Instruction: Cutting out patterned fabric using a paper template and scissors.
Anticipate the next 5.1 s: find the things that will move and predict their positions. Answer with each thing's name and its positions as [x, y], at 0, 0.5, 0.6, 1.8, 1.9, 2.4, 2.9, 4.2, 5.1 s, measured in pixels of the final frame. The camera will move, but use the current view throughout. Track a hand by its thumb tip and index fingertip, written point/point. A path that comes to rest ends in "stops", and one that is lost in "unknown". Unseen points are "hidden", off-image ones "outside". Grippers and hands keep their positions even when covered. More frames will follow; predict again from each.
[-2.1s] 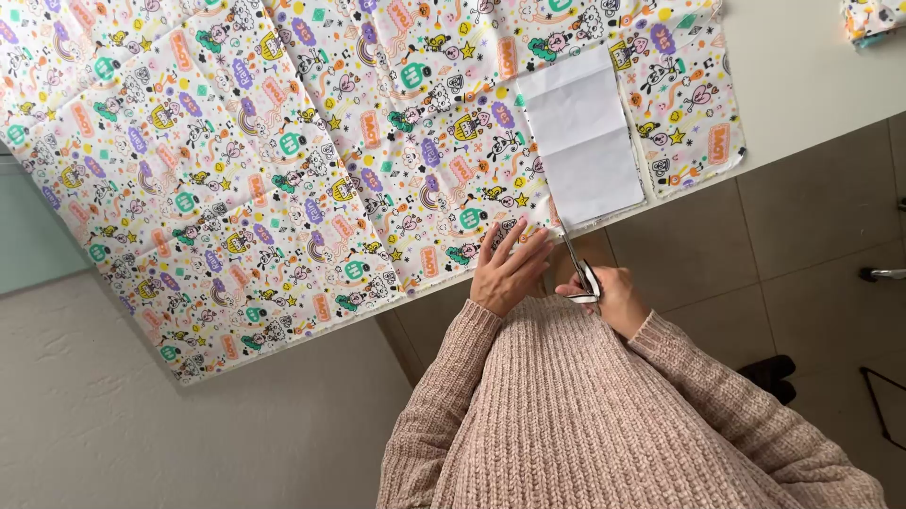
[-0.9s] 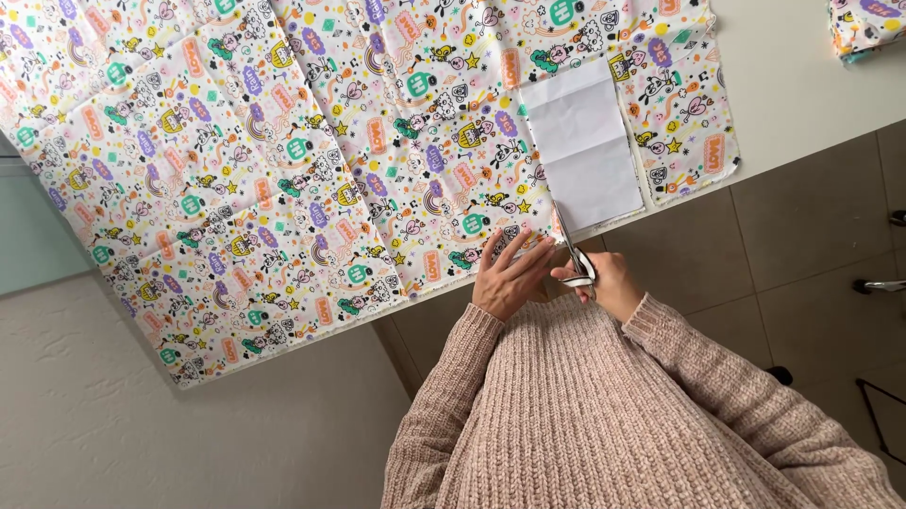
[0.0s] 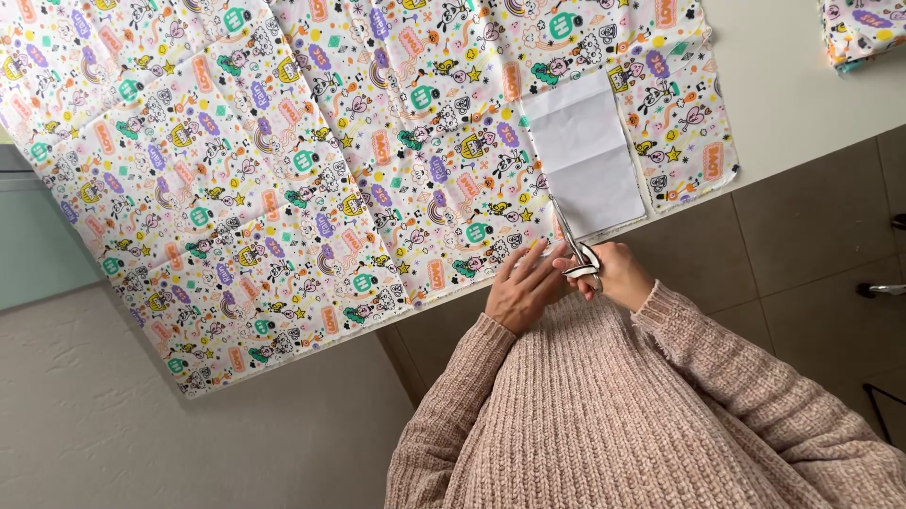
metal scissors: [572, 245] [569, 238] [569, 237] [558, 212] [556, 208] [550, 193] [548, 185] [540, 155] [622, 196]
left hand: [553, 285]/[562, 258] [565, 278]/[566, 245] [565, 278]/[565, 244] [562, 273]/[564, 253] [561, 272]/[564, 252] [560, 271]/[569, 243] [558, 268]/[572, 241] [561, 266]/[576, 240] [553, 189]/[542, 161]
right hand: [560, 269]/[568, 277] [553, 263]/[569, 275] [553, 262]/[570, 275] [551, 237]/[556, 239] [548, 229]/[557, 240] [553, 218]/[529, 211] [546, 209]/[536, 210] [541, 182]/[526, 178] [616, 225]/[619, 230]

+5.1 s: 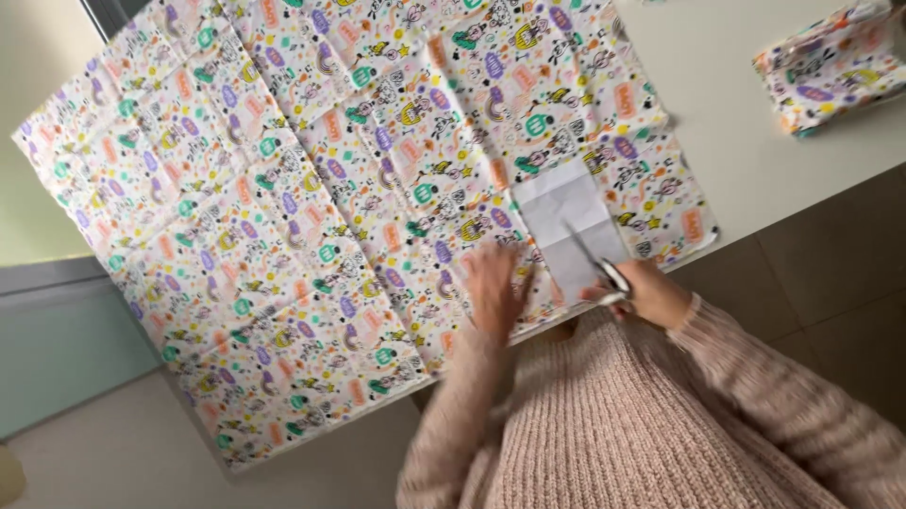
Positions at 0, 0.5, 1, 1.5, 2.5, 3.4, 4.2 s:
metal scissors: [599, 267] [690, 260] [570, 247] [529, 251] stops
white paper template: [572, 230] [577, 243] [508, 261] [496, 267] stops
left hand: [534, 267]/[520, 245] [560, 212]/[545, 181] [448, 217]/[445, 199] [451, 263]/[444, 256] [455, 261]/[442, 251] [458, 264]/[440, 250] [487, 268]/[479, 239]
right hand: [596, 294]/[601, 298] [694, 235]/[675, 260] [546, 271]/[559, 255] [517, 280]/[532, 266] stops

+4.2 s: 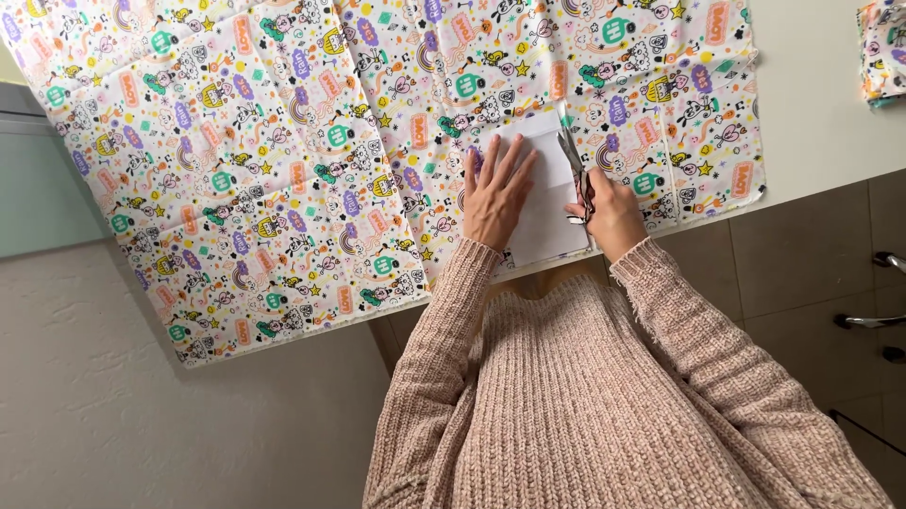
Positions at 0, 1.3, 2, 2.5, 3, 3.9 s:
metal scissors: [579, 174] [558, 246] [533, 312] [623, 251] [608, 265] [592, 296]
left hand: [530, 182]/[531, 146] [527, 177]/[531, 140] [534, 176]/[539, 141] [537, 177]/[543, 140] [541, 173]/[546, 137] [504, 208]/[511, 181]
right hand: [566, 207]/[589, 195] [552, 258]/[560, 247] [539, 330]/[537, 311] [616, 261]/[622, 244] [605, 275]/[609, 264] [586, 330]/[592, 304]

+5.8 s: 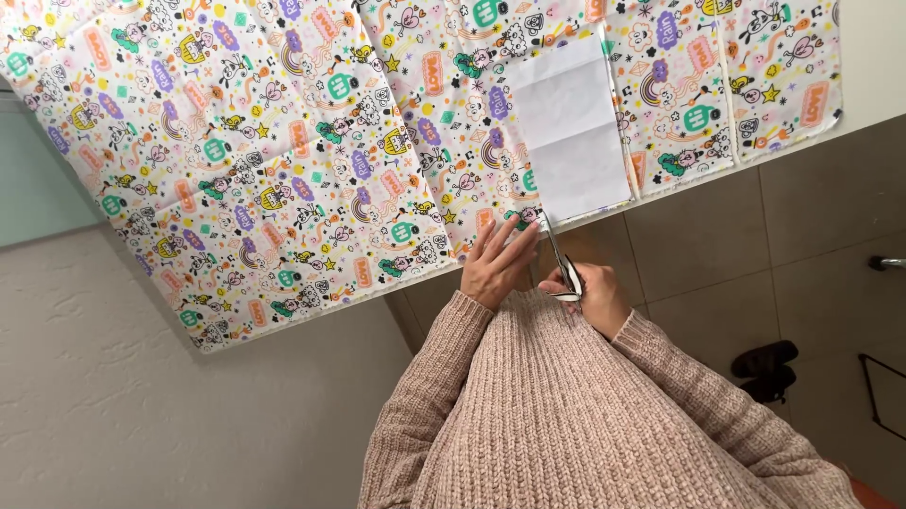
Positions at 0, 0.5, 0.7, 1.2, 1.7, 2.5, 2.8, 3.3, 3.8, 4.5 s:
metal scissors: [562, 264] [562, 265] [562, 262] [560, 257] [559, 254] [554, 243] [553, 237] [548, 225] [547, 215] [543, 195]
left hand: [527, 254]/[536, 235] [539, 285]/[549, 268] [533, 285]/[544, 267] [525, 253]/[529, 231] stops
right hand: [541, 286]/[553, 290] [542, 286]/[553, 288] [543, 290]/[557, 291] [546, 284]/[556, 288] [544, 278]/[551, 283] [532, 265]/[548, 270] [532, 255]/[543, 264] [531, 244]/[538, 255] [529, 231]/[542, 249] [528, 219]/[532, 226]

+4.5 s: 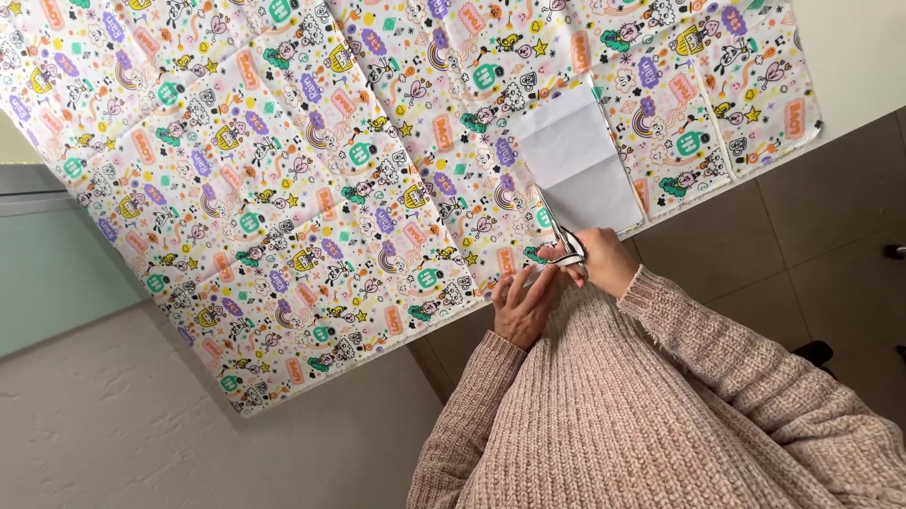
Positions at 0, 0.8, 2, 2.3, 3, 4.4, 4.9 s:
metal scissors: [561, 233] [551, 214] [539, 185] [537, 179] [537, 166] [603, 190] [559, 195]
white paper template: [578, 165] [578, 165] [578, 165] [578, 165] [578, 165] [531, 224] [504, 198]
left hand: [548, 292]/[556, 271] [548, 292]/[555, 270] [552, 288]/[556, 269] [550, 288]/[555, 268] [554, 284]/[560, 265] [485, 196]/[480, 202] [452, 156]/[451, 153]
right hand: [550, 257]/[554, 263] [550, 236]/[533, 235] [541, 209]/[538, 215] [538, 202]/[534, 206] [535, 193]/[532, 196] [595, 222]/[596, 200] [537, 223]/[558, 208]

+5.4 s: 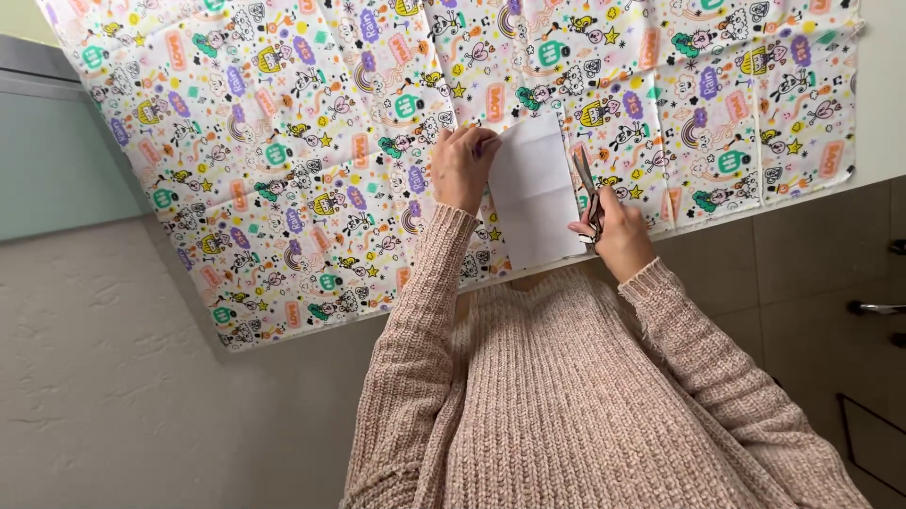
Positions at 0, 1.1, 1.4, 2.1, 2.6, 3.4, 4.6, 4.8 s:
metal scissors: [592, 198] [601, 199] [622, 191] [605, 198] [570, 204] [568, 206] [513, 318] [514, 314]
left hand: [498, 142]/[491, 138] [496, 142]/[491, 139] [494, 138]/[488, 135] [499, 140]/[493, 135] [498, 140]/[493, 137] [461, 186]/[450, 163] [476, 284]/[480, 255] [477, 284]/[481, 255]
right hand: [570, 223]/[595, 210] [574, 223]/[594, 218] [590, 215]/[611, 210] [576, 219]/[598, 216] [552, 230]/[573, 221] [554, 234]/[573, 226] [496, 346]/[502, 336] [499, 336]/[502, 334]

